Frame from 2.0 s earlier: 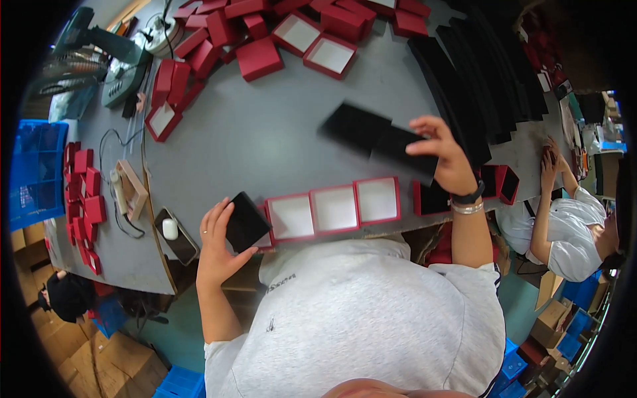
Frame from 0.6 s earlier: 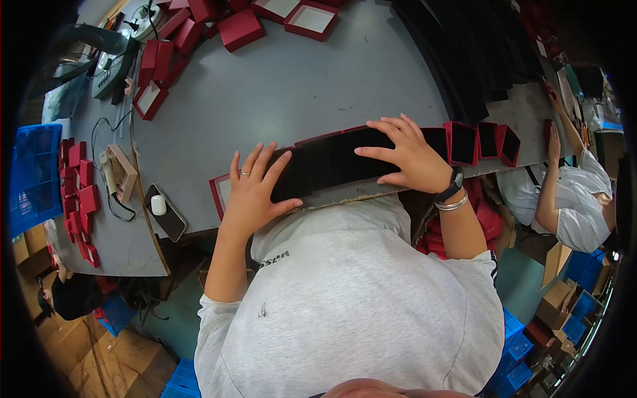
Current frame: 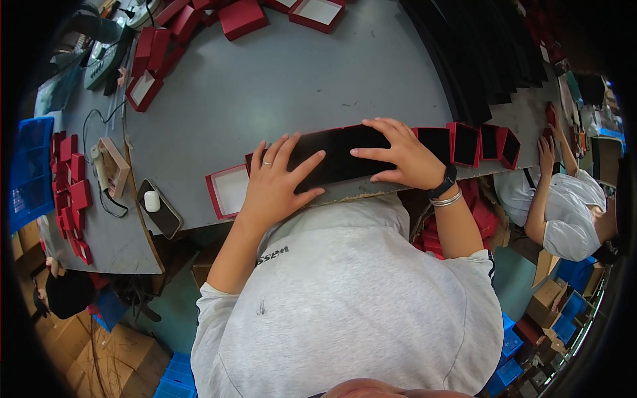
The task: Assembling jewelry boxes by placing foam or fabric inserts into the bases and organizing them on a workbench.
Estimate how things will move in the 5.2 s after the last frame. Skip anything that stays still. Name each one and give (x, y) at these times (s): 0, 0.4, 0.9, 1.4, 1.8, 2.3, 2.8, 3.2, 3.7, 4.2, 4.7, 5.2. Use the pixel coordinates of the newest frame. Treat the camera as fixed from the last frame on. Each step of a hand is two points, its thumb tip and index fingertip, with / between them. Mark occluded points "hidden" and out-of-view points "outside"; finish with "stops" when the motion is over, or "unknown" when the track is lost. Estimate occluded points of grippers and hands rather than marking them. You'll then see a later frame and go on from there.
black foam insert: (278, 168) (275, 169) (277, 166) (277, 166) (277, 167) (278, 166) (279, 168) (280, 167) (286, 170) (286, 171) (285, 169) (290, 161)
black foam insert: (326, 156) (325, 157) (325, 157) (327, 156) (329, 156) (329, 157) (331, 158) (334, 157) (337, 158) (336, 157) (335, 158) (341, 141)
black foam insert: (376, 148) (376, 150) (374, 151) (379, 154) (386, 158) (377, 150) (369, 151) (369, 146) stops
right hand: (374, 179)/(353, 153) (377, 179)/(357, 156) (373, 179)/(355, 155) (381, 177)/(366, 153) (404, 172)/(383, 157) (388, 175)/(363, 152) (365, 183)/(351, 157) (373, 176)/(354, 154) (365, 196)/(354, 151) (389, 179)/(384, 168) (378, 178)/(363, 162) (377, 178)/(364, 163)

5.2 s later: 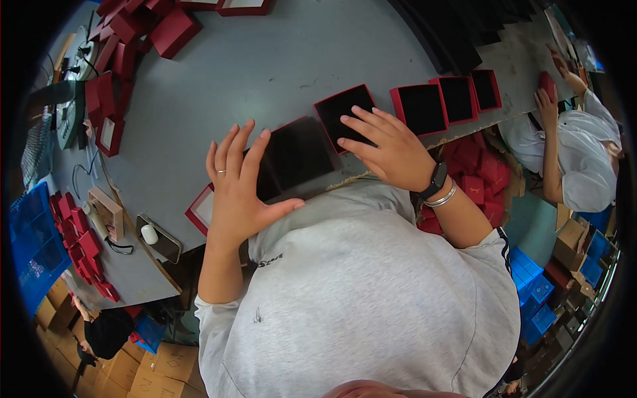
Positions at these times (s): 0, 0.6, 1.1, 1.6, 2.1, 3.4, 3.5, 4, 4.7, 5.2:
red box base with white interior: (249, 179) (249, 179) (249, 179) (249, 179) (249, 179) (249, 179) (249, 179) (249, 179) (254, 175) (274, 172)
red box base with white interior: (297, 151) (297, 151) (297, 151) (297, 151) (292, 151) (295, 146) (298, 145) (302, 147) (416, 100) (419, 109)
red box base with white interior: (347, 117) (351, 119) (348, 121) (345, 123) (340, 122) (347, 117) (347, 118) (350, 116) (455, 88) (456, 91)
black foam insert: (258, 177) (258, 177) (258, 177) (258, 177) (258, 177) (251, 172) (252, 173) (253, 174) (260, 174) (277, 171)
black foam insert: (300, 153) (300, 153) (300, 153) (300, 153) (301, 147) (294, 147) (296, 145) (301, 147) (416, 100) (420, 109)
black foam insert: (347, 117) (351, 120) (348, 122) (344, 124) (339, 123) (347, 117) (347, 118) (350, 116) (455, 88) (456, 91)
left hand: (304, 200)/(265, 130) (354, 150)/(346, 89) (346, 150)/(339, 86) (348, 155)/(345, 90) (294, 201)/(267, 133) (291, 177)/(273, 136) (293, 174)/(275, 137) (302, 180)/(270, 134) (279, 197)/(246, 150) (285, 201)/(251, 154)
right hand: (361, 157)/(341, 144) (375, 153)/(368, 134) (367, 157)/(357, 141) (352, 158)/(347, 108) (355, 160)/(348, 137) (331, 168)/(317, 154) (325, 185)/(306, 174) (332, 173)/(324, 165) (437, 126)/(436, 114) (431, 137)/(428, 118)

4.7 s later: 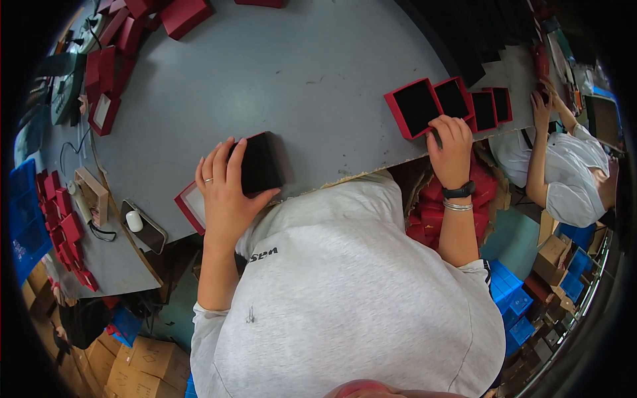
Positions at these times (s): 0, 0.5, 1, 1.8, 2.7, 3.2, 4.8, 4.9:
red box base with white interior: (193, 206) (193, 206) (193, 206) (193, 206) (193, 206) (226, 192) (237, 165) (239, 166)
red box base with white interior: (249, 166) (270, 165) (275, 159) (279, 158) (339, 145) (399, 140) (449, 121) (449, 121)
red box base with white interior: (414, 107) (417, 116) (419, 116) (419, 116) (419, 116) (437, 117) (482, 115) (482, 115)
red box base with white interior: (453, 99) (455, 102) (455, 106) (455, 106) (455, 106) (470, 111) (491, 111) (495, 111)
black foam insert: (257, 164) (274, 163) (276, 159) (278, 158) (339, 145) (400, 140) (453, 120) (453, 120)
black foam insert: (414, 107) (418, 116) (420, 116) (420, 116) (420, 116) (437, 117) (482, 115) (482, 115)
black foam insert: (453, 99) (455, 102) (455, 106) (455, 106) (455, 106) (470, 111) (491, 111) (495, 111)
left hand: (271, 190)/(244, 140) (277, 195)/(248, 144) (284, 184)/(242, 140) (285, 186)/(245, 138) (269, 210)/(240, 156) (248, 206)/(213, 169) (253, 183)/(221, 140) (258, 183)/(223, 139)
right hand: (432, 134)/(432, 123) (426, 143)/(426, 125) (283, 176)/(282, 126) (302, 186)/(298, 165) (362, 174)/(363, 165) (418, 164)/(419, 156) (517, 112)/(515, 119) (517, 111)/(520, 118)

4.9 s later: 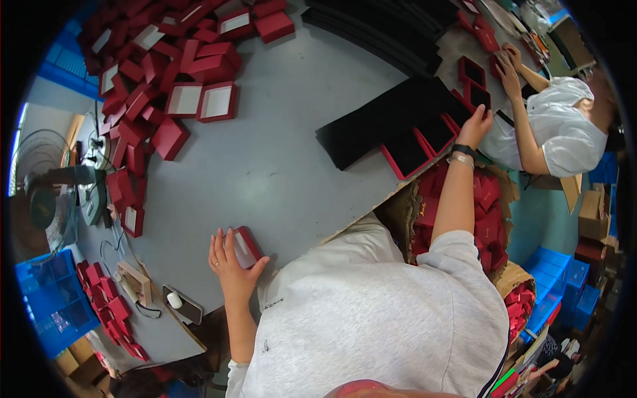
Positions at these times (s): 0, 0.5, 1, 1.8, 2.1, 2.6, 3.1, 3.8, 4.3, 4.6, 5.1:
red box base with white interior: (245, 249) (238, 250) (235, 253) (227, 246) (214, 242) (221, 236) (224, 230) (242, 254) (247, 252) (251, 256) hidden
stack of long black foam strips: (392, 117) (393, 107) (386, 106) (305, 96) stops
stack of black foam squares: (340, 143) (331, 133) (229, 122) stops
red box base with white interior: (184, 99) (184, 99) (184, 99) (184, 99) (184, 99) (180, 99) (218, 194) (258, 213) (269, 213) (269, 216) (275, 211)
red box base with white interior: (217, 101) (217, 101) (217, 101) (217, 101) (217, 101) (216, 81) (278, 160) (287, 186) (295, 180) (294, 181) (292, 176)
left hand: (265, 258)/(228, 231) (266, 257)/(230, 233) (267, 257)/(231, 234) (270, 248)/(233, 224) (270, 246)/(226, 223) (263, 252)/(240, 236) (254, 247)/(245, 245) (266, 237)/(252, 229) (265, 229)/(262, 229) (266, 237)/(261, 231) (284, 210)/(282, 195)
right hand: (476, 103)/(486, 106) (358, 132)/(320, 112) (345, 140)/(310, 89) (289, 118)/(261, 79) (233, 110)/(218, 73) (201, 104)/(198, 103) (268, 203)/(263, 197) (276, 223)/(274, 218) (281, 217)/(285, 215) (281, 215)/(285, 213) (278, 214)/(282, 208)

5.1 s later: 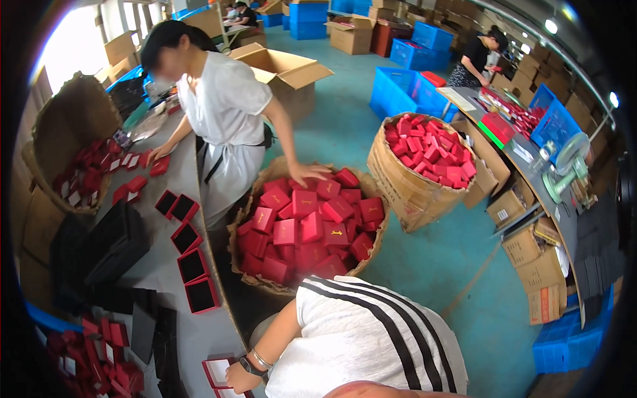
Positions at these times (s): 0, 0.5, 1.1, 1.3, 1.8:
stack of black foam squares: (171, 388) (171, 388) (171, 388) (172, 391) outside
red box base with white interior: (230, 394) outside outside stops
red box base with white interior: (220, 371) (220, 376) (223, 365) (221, 379) (213, 385)
left hand: (242, 386)/(232, 383) (240, 378)/(221, 375) outside (189, 395)/(159, 395) outside
right hand: (246, 390)/(244, 385) (247, 391)/(244, 389) (234, 362)/(219, 361) (238, 375)/(223, 374) (232, 391)/(209, 386)

